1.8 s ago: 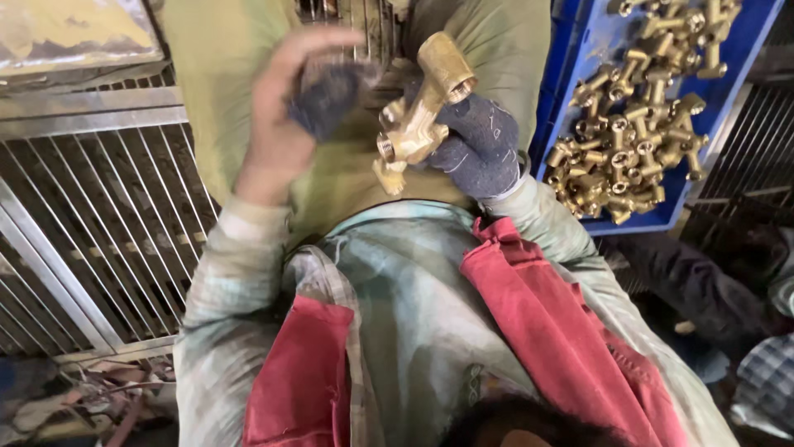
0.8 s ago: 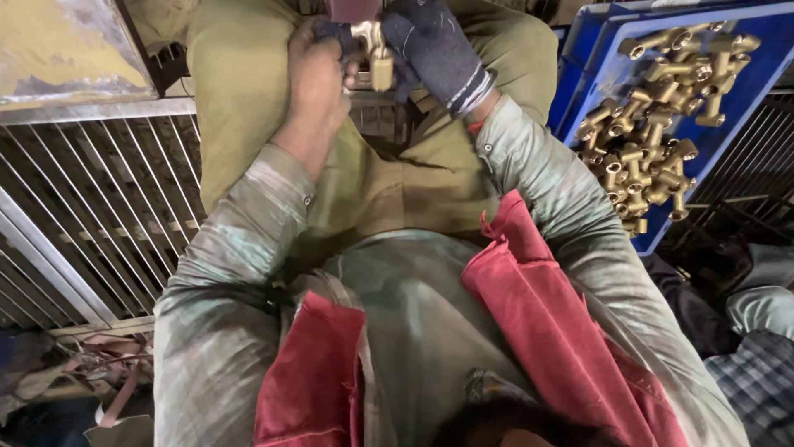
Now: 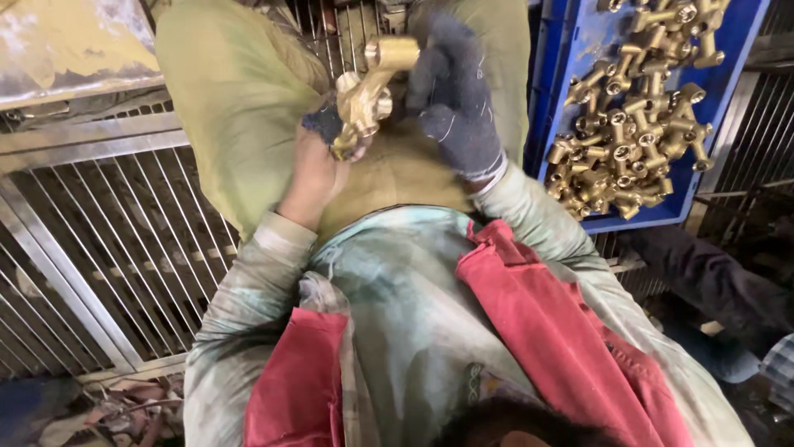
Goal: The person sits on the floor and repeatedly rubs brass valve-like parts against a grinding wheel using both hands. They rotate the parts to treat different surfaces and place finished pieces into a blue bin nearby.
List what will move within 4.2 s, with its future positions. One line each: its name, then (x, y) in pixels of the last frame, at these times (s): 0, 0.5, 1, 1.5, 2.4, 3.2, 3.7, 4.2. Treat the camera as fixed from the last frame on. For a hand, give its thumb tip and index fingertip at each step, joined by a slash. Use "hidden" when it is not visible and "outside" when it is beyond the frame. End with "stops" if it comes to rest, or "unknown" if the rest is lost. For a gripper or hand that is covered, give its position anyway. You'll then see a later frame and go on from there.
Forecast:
cross-shaped brass valve body: (361, 102) (374, 76) (374, 22) (371, 18) outside (383, 7) (391, 13) (352, 29)
left hand: (335, 97)/(357, 92) (305, 75)/(304, 37) (336, 8)/(343, 0) (321, 24)/(320, 17) (331, 16)/outside outside (363, 79)/(330, 15) (343, 77)/(316, 36)
right hand: (418, 115)/(414, 47) (433, 116)/(446, 53) (411, 55)/(426, 5) (424, 5)/(429, 7) (446, 14)/outside (463, 1)/outside (438, 3)/outside unknown

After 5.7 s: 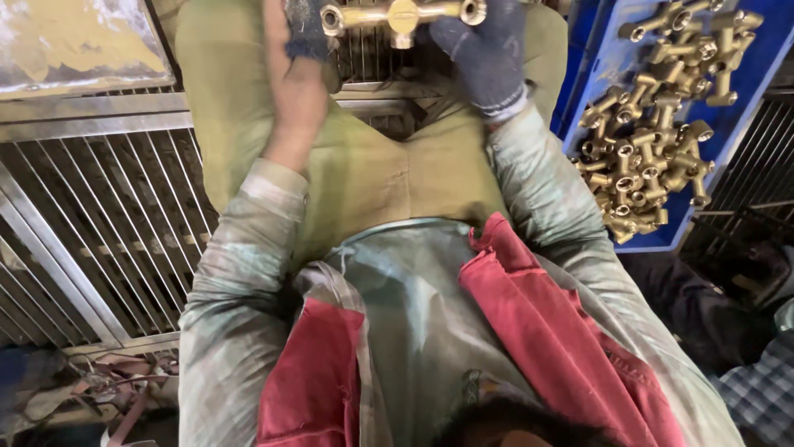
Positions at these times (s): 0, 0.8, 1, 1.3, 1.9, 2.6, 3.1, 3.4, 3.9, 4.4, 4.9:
cross-shaped brass valve body: (402, 15) (405, 50) (425, 76) (409, 98) hidden hidden hidden hidden hidden hidden hidden
cross-shaped brass valve body: hidden hidden hidden hidden hidden hidden hidden (683, 50) (489, 114) (424, 142) (429, 115)
left hand: (313, 42)/outside (343, 64)/(339, 34) (375, 113)/(355, 75) (393, 164)/(377, 134) outside (259, 132)/(262, 113) (426, 159)/(452, 155) (352, 134)/(351, 120) (363, 69)/(376, 50) (381, 141)/(381, 120) (380, 140)/(357, 94)
right hand: (443, 27)/(457, 2) (461, 49)/(449, 33) (476, 95)/(452, 64) (415, 138)/(410, 97) (596, 92)/(596, 74) (608, 85)/(605, 85) (652, 98)/(662, 102) (655, 78)/(678, 51) (493, 159)/(481, 67) (447, 140)/(455, 110) (467, 157)/(467, 84)

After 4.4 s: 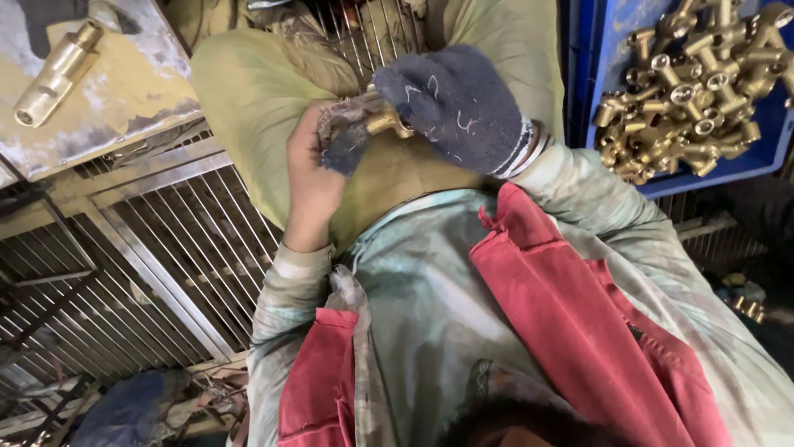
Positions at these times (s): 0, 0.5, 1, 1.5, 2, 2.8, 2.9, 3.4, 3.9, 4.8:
cross-shaped brass valve body: (388, 119) (386, 91) (392, 73) (350, 30) (355, 25) (369, 72) (357, 47) (331, 22) (337, 17) (365, 7)
left hand: (354, 129)/(351, 109) (353, 127)/(321, 89) (343, 96)/(346, 54) (323, 48)/(323, 30) (330, 48)/(330, 25) (299, 79)/(311, 60) (282, 50)/(293, 39) (278, 25)/(294, 19) (314, 37)/(292, 13) (316, 11)/outside
right hand: (410, 112)/(388, 78) (422, 124)/(408, 49) (417, 82)/(412, 40) (363, 29)/(350, 12) (372, 15)/(381, 39) (424, 42)/(409, 20) (417, 14)/(409, 17) outside outside outside

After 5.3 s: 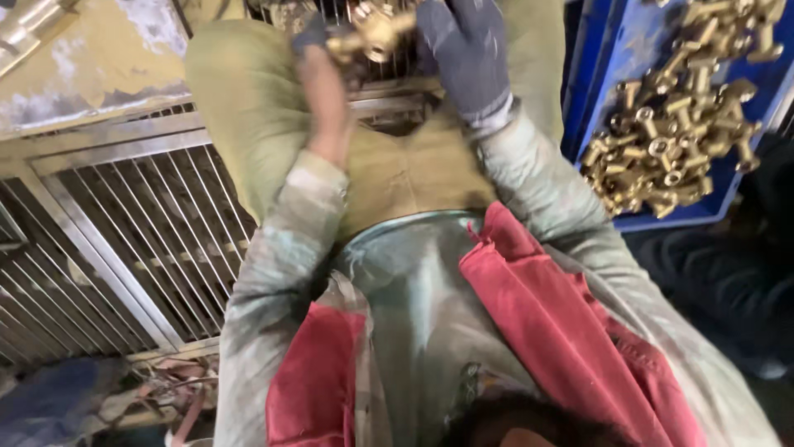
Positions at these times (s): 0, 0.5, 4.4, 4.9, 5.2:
cross-shaped brass valve body: (376, 34) (365, 25) (366, 20) (325, 21) (384, 62)
left hand: (318, 40)/(339, 41) (317, 46)/(334, 49) (338, 69)/(326, 41) (273, 31)/(291, 21) (304, 29)/(303, 8)
right hand: (425, 19)/(424, 9) outside/(413, 16) outside (451, 39)/(440, 39) (438, 27)/(425, 25)

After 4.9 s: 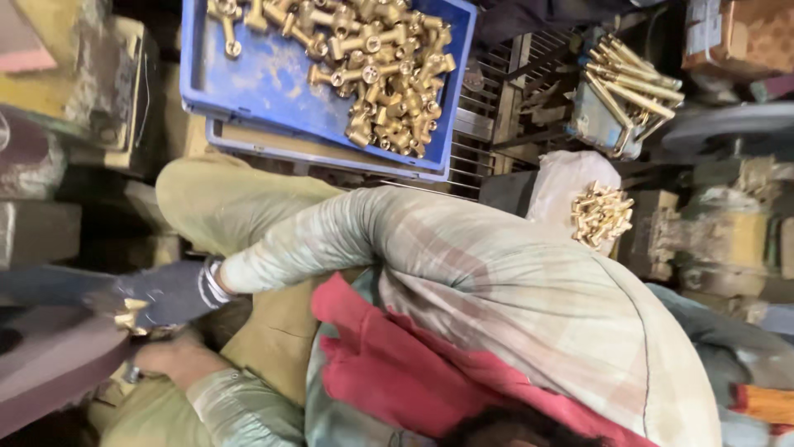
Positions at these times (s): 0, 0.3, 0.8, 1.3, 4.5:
cross-shaped brass valve body: (130, 317) (186, 295) (121, 308) (124, 306) (157, 273)
left hand: (132, 334)/(134, 311) (129, 333)/(115, 320) (91, 352)/(95, 334) (90, 344)/(97, 327) (141, 282)/(145, 273)
right hand: (183, 258)/(180, 263) (156, 280)/(151, 285) (118, 298)/(109, 298) (118, 264)/(118, 271) (165, 270)/(147, 257)

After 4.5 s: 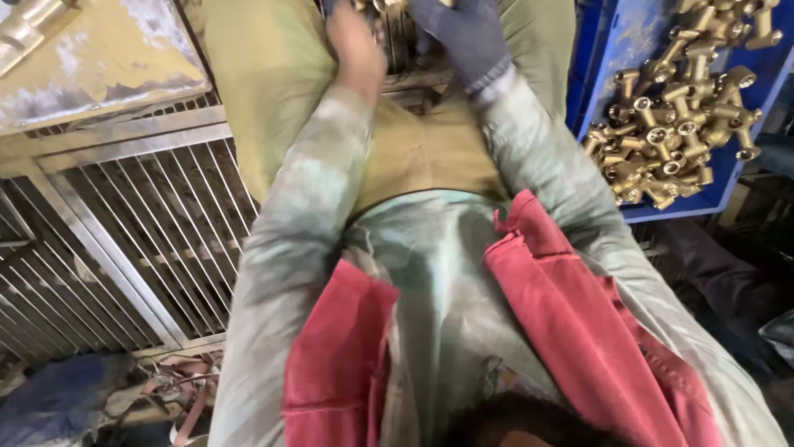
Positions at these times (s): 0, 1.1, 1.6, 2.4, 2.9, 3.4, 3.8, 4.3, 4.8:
cross-shaped brass valve body: (382, 5) (386, 19) (364, 14) outside outside (380, 18) (365, 1) outside outside
left hand: outside (348, 23)/(359, 11) (337, 30)/(338, 8) (339, 18)/outside (341, 4)/outside (335, 24)/outside (334, 14)/outside (336, 23)/outside (331, 39)/(336, 15)
right hand: (424, 11)/outside (392, 51)/outside (374, 23)/(374, 20) (373, 23)/(363, 0) outside/(389, 2) (398, 31)/(392, 14) (388, 4)/outside (386, 5)/(383, 5) (425, 12)/(413, 14)

